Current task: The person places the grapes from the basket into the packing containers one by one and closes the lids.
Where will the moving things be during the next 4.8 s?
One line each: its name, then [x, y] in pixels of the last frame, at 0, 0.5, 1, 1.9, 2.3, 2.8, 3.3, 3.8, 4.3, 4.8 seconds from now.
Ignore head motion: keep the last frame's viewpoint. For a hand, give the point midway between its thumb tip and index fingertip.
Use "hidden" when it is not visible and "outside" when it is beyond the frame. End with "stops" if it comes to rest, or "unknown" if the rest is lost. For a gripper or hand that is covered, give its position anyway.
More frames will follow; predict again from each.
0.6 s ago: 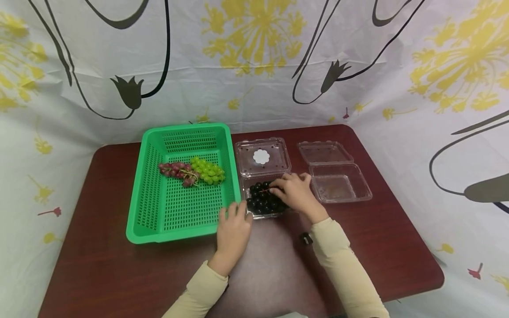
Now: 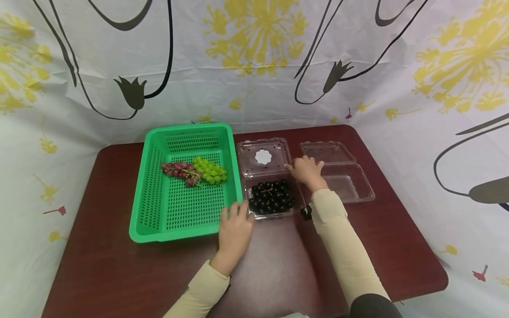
clear clamshell container with sticker: [269, 178] [269, 177] [270, 175] [272, 181] [273, 186] [274, 193] stops
right hand: [294, 166] [295, 171] [296, 165] [303, 155] [306, 159] [313, 182] [312, 196] [310, 204] [309, 209] [308, 211]

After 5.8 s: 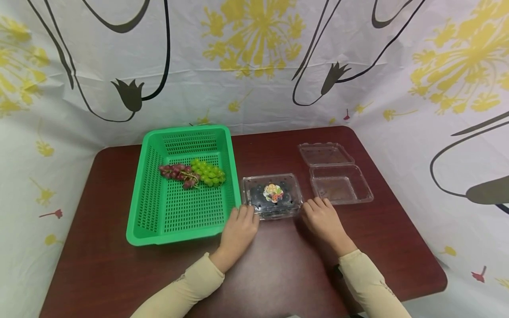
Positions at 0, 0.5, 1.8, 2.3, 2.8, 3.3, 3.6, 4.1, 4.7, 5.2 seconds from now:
left hand: [254, 216] [255, 216] [259, 222] [235, 207] [187, 199] [141, 210] [136, 218] [135, 224] stops
right hand: [310, 210] [310, 210] [314, 204] [300, 178] [269, 159] [233, 159] [229, 169] stops

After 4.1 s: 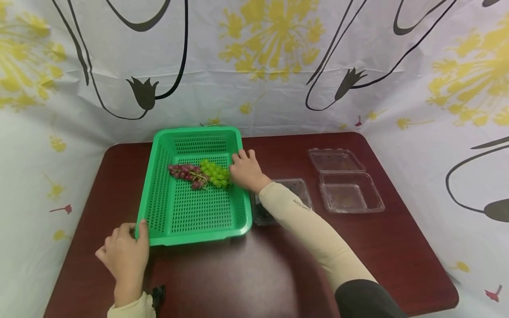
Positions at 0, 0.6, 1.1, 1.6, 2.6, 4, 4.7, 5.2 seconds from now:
bunch of green grapes: [216, 174] [215, 174] [214, 174] [216, 173] [228, 167] [325, 155] [353, 169] [353, 176]
left hand: [143, 225] [144, 226] [144, 226] [144, 226] [142, 221] [274, 223] [331, 225] [342, 229]
right hand: [237, 177] [238, 174] [237, 173] [230, 167] [237, 156] [346, 143] [378, 159] [378, 169]

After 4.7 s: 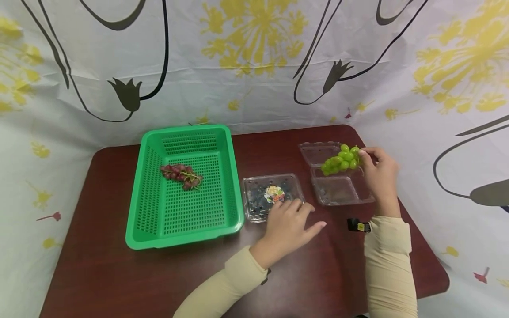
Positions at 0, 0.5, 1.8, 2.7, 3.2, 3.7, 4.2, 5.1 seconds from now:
bunch of green grapes: [342, 161] [343, 168] [338, 177] [337, 183] stops
left hand: [323, 218] [334, 221] [332, 207] [334, 204] [336, 208] [340, 216] [348, 216] [289, 196]
right hand: [367, 151] [367, 160] [365, 172] [362, 174] [364, 174] [368, 172] [369, 165] [311, 151]

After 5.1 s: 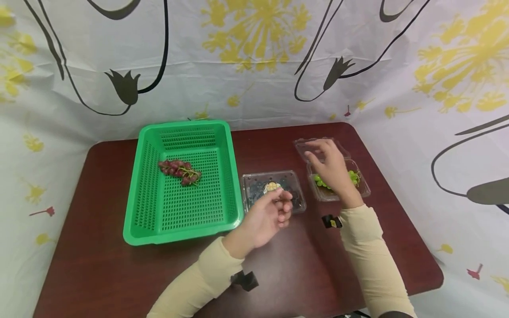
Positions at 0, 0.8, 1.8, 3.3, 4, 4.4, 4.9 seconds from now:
left hand: [290, 194] [191, 209] [123, 254] [142, 245] stops
right hand: [311, 148] [238, 158] [208, 174] [200, 176] [200, 178] [199, 184] [200, 170]

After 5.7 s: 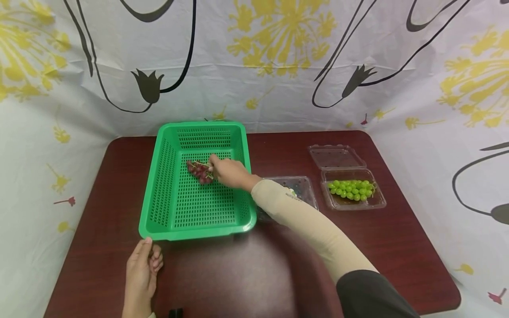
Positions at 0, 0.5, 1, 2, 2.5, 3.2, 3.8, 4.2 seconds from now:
bunch of red grapes: [201, 171] [208, 174] [214, 174] [254, 155] [304, 155] [357, 172] [362, 190] [357, 193]
left hand: [155, 243] [155, 241] [166, 242] [245, 250] [275, 248] [322, 244] [339, 236] [342, 229]
right hand: [214, 168] [218, 164] [221, 156] [275, 133] [331, 136] [388, 156] [394, 178] [387, 182]

